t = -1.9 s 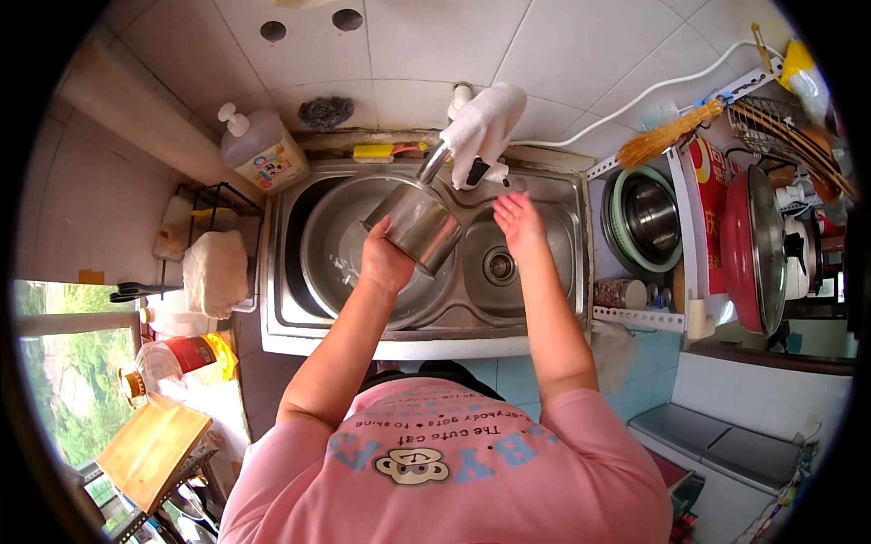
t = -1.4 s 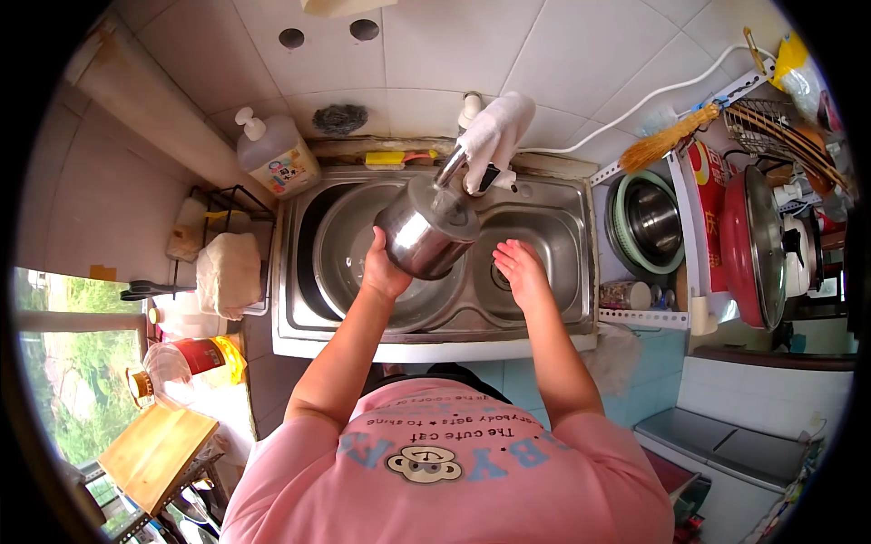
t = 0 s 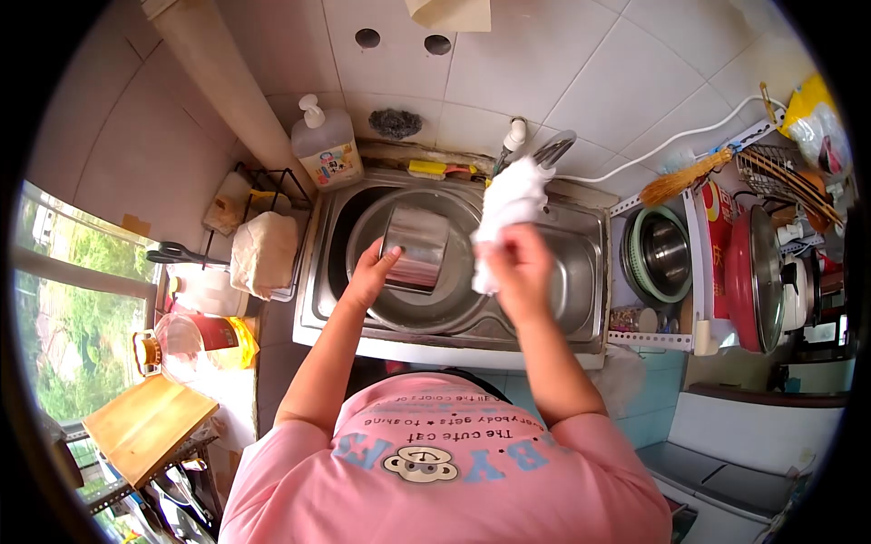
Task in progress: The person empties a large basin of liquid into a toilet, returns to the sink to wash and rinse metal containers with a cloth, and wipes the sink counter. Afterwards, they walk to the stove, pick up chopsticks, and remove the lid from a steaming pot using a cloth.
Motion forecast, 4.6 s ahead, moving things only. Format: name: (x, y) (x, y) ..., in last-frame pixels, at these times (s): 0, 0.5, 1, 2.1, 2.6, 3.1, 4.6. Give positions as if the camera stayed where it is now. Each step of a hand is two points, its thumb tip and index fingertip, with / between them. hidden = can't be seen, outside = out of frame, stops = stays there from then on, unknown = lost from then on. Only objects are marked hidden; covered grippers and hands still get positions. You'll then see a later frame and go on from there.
small stainless steel pot: (414, 249) (432, 260) (396, 202) (416, 242) (423, 241) (388, 221) (420, 230)
white cloth: (509, 215) (419, 200) (431, 250) (443, 213) (437, 191) (498, 266) (552, 135)
left hand: (399, 247)/(405, 238) (407, 255)/(412, 253) (346, 205)/(373, 188) (357, 230)/(381, 225) (366, 230)/(393, 226) (336, 217)/(363, 209) (351, 227)/(379, 221)
right hand: (479, 249)/(493, 244) (429, 217)/(419, 195) (438, 248)/(432, 230) (451, 224)/(444, 204) (439, 217)/(432, 197) (506, 250)/(504, 243) (472, 248)/(461, 237)

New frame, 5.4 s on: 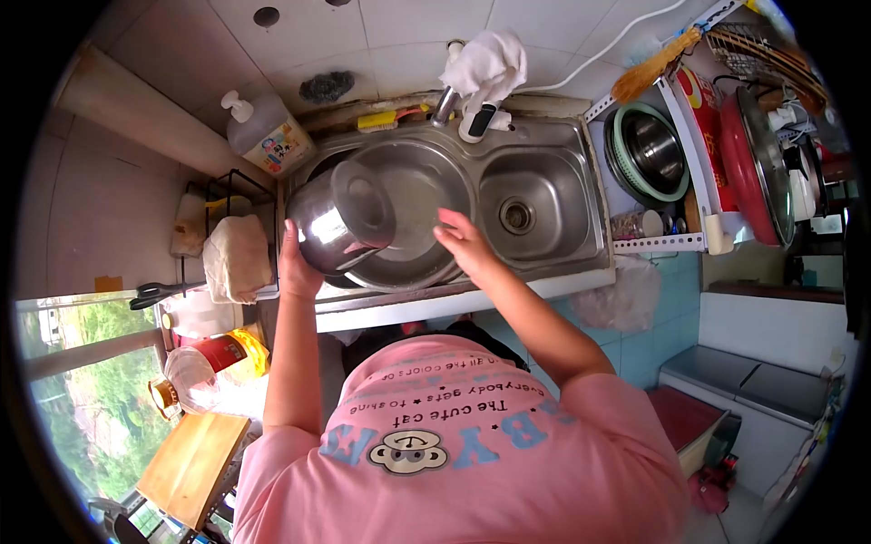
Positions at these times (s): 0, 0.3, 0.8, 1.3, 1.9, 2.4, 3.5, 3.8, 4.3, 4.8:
small stainless steel pot: (340, 218) (371, 231) (513, 214) (639, 129) (637, 137) (649, 151) stops
white cloth: (485, 68) (485, 68) (485, 68) (485, 68) (485, 68) (485, 68) (349, 272) (358, 257) (427, 226) (387, 170)
left hand: (287, 220)/(316, 209) (381, 271)/(382, 249) (453, 244)/(454, 203) (468, 250)/(472, 227) (630, 184)/(641, 163) (604, 191)/(616, 166) (348, 251)/(372, 241) (350, 245)/(369, 240) (350, 255)/(369, 240) (317, 306)/(336, 293)
right hand: (435, 227)/(440, 210) (453, 270)/(457, 231) (529, 246)/(537, 247) (638, 154)/(641, 148) (632, 158)/(635, 152) (599, 143)/(599, 132) (364, 316)/(359, 291) (383, 260)/(379, 262) (435, 222)/(437, 209) (397, 166)/(396, 156)

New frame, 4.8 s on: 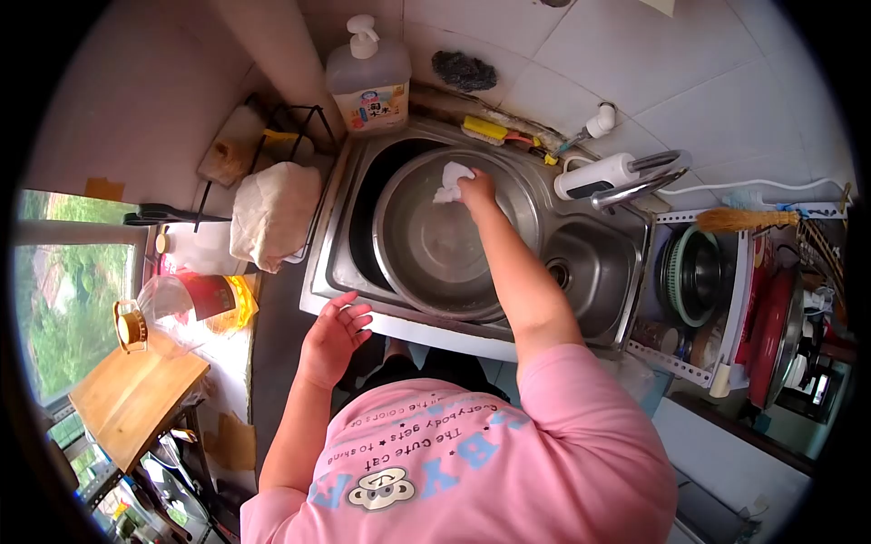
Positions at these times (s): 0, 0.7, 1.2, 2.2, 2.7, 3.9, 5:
white cloth: (452, 182) (560, 240) (356, 332) (415, 298) (566, 338) (630, 269) (404, 324)
left hand: (331, 306)/(355, 296) (343, 271)/(362, 270) (352, 301)/(365, 296) (422, 305)/(410, 295) (553, 335)/(554, 321) (614, 268)/(626, 261) (401, 317)/(398, 311)
right hand: (461, 180)/(463, 169) (563, 246)/(568, 224) (427, 352)/(432, 323) (544, 443)/(550, 434) (545, 452)/(551, 445) (608, 359)/(617, 348) (539, 380)/(544, 367)

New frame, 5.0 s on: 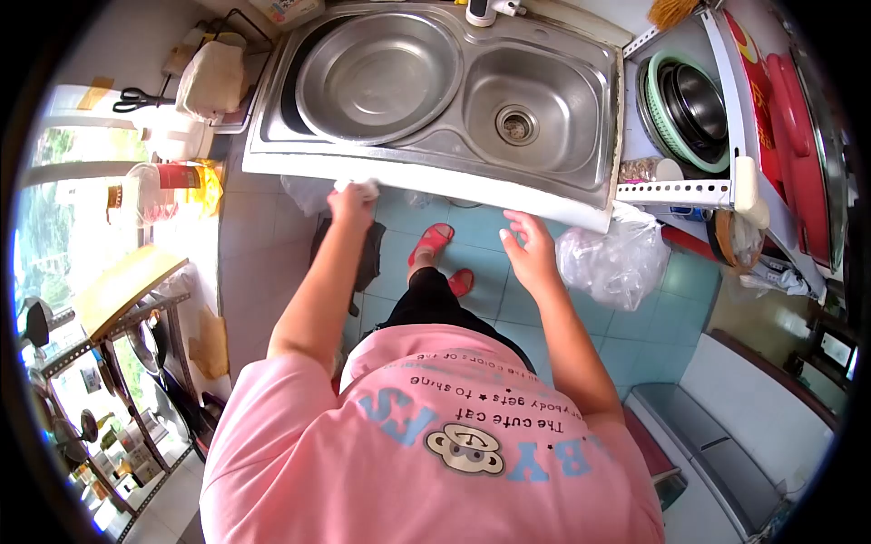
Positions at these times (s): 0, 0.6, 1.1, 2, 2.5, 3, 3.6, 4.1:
white cloth: (358, 189) (522, 194) (543, 158) (487, 133) (561, 130) (566, 120) (654, 46) (753, 17)
left hand: (357, 184)/(355, 180) (510, 172)/(516, 175) (491, 120)/(515, 135) (484, 91)/(494, 94) (436, 111)/(448, 84) (454, 57)/(484, 79) outside unknown
right hand: (504, 233)/(510, 215) (530, 211)/(535, 187) (554, 126)/(534, 144) (500, 163)/(531, 121) (616, 115)/(612, 117) (634, 142)/(615, 120) (714, 125)/(717, 116) (745, 94)/(754, 88)

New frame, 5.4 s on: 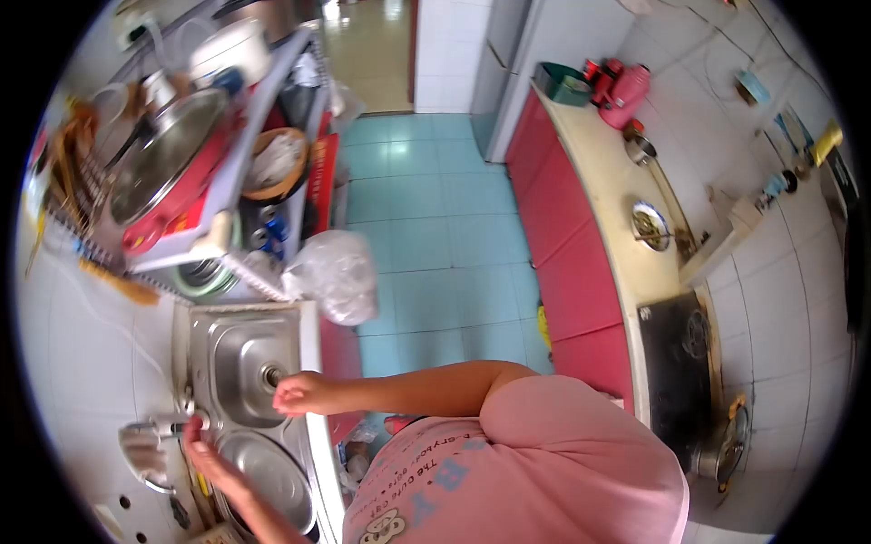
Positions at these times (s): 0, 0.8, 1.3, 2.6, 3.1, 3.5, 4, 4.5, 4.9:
pair of dark wooden chopsticks: (656, 237) (656, 237) (656, 237) (656, 237) (649, 220) (662, 219) (669, 232) (665, 260) (661, 264)
blue and white bowl of noodles and greens: (649, 226) (649, 226) (649, 226) (649, 226) (649, 226) (649, 226) (644, 207) (645, 217) (648, 229)
left hand: (198, 441)/(190, 418) (582, 131)/(587, 143) (649, 137)/(646, 137) (663, 188)/(651, 196) (668, 174)/(665, 175) (666, 156)/(661, 165) (659, 166)/(660, 170) (661, 186)/(663, 187) (663, 197)/(663, 199)
right hand: (279, 408)/(277, 406) (607, 155)/(591, 142) (650, 142)/(651, 147) (672, 231)/(670, 231) (681, 179)/(689, 176) (687, 158)/(689, 154) (700, 164)/(704, 159) (705, 196)/(710, 193) (703, 201)/(709, 197)

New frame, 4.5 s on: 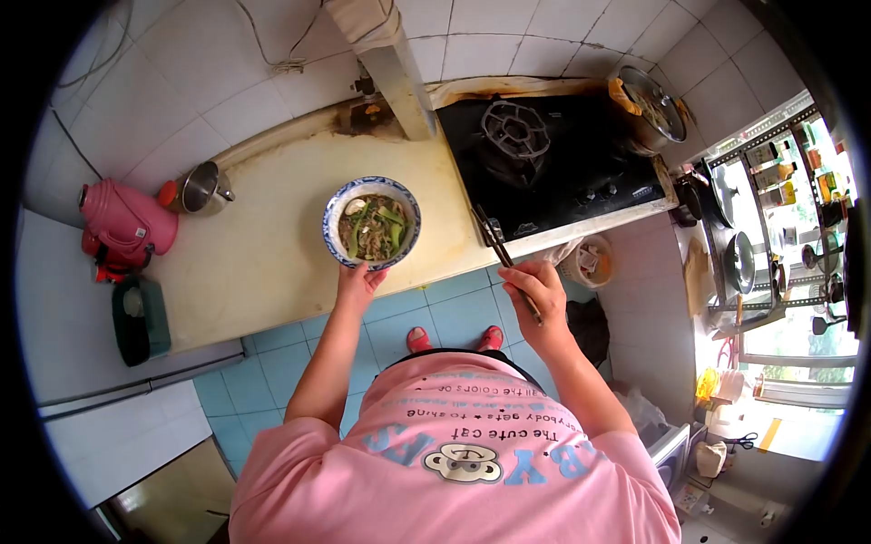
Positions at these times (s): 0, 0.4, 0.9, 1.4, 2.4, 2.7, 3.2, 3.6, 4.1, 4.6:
pair of dark wooden chopsticks: (506, 261) (518, 274) (651, 274) (684, 211) (759, 187) (759, 178) (758, 163) (735, 155) (724, 148) (735, 220)
blue and white bowl of noodles and greens: (372, 223) (402, 230) (417, 226) (425, 208) (425, 208) (425, 208) (425, 208) (425, 208) (425, 208) hidden
left hand: (367, 263)/(359, 247) (398, 270)/(392, 256) (458, 268)/(450, 263) (682, 203)/(676, 200) (720, 102)/(715, 94) (720, 101)/(714, 94) (765, 105)/(758, 105) (768, 146)/(765, 151) (764, 161)/(759, 165) (771, 265)/(765, 267)
right hand: (508, 286)/(503, 271) (522, 299)/(521, 285) (697, 299)/(706, 288) (734, 230)/(742, 216) (783, 189)/(785, 184) unknown

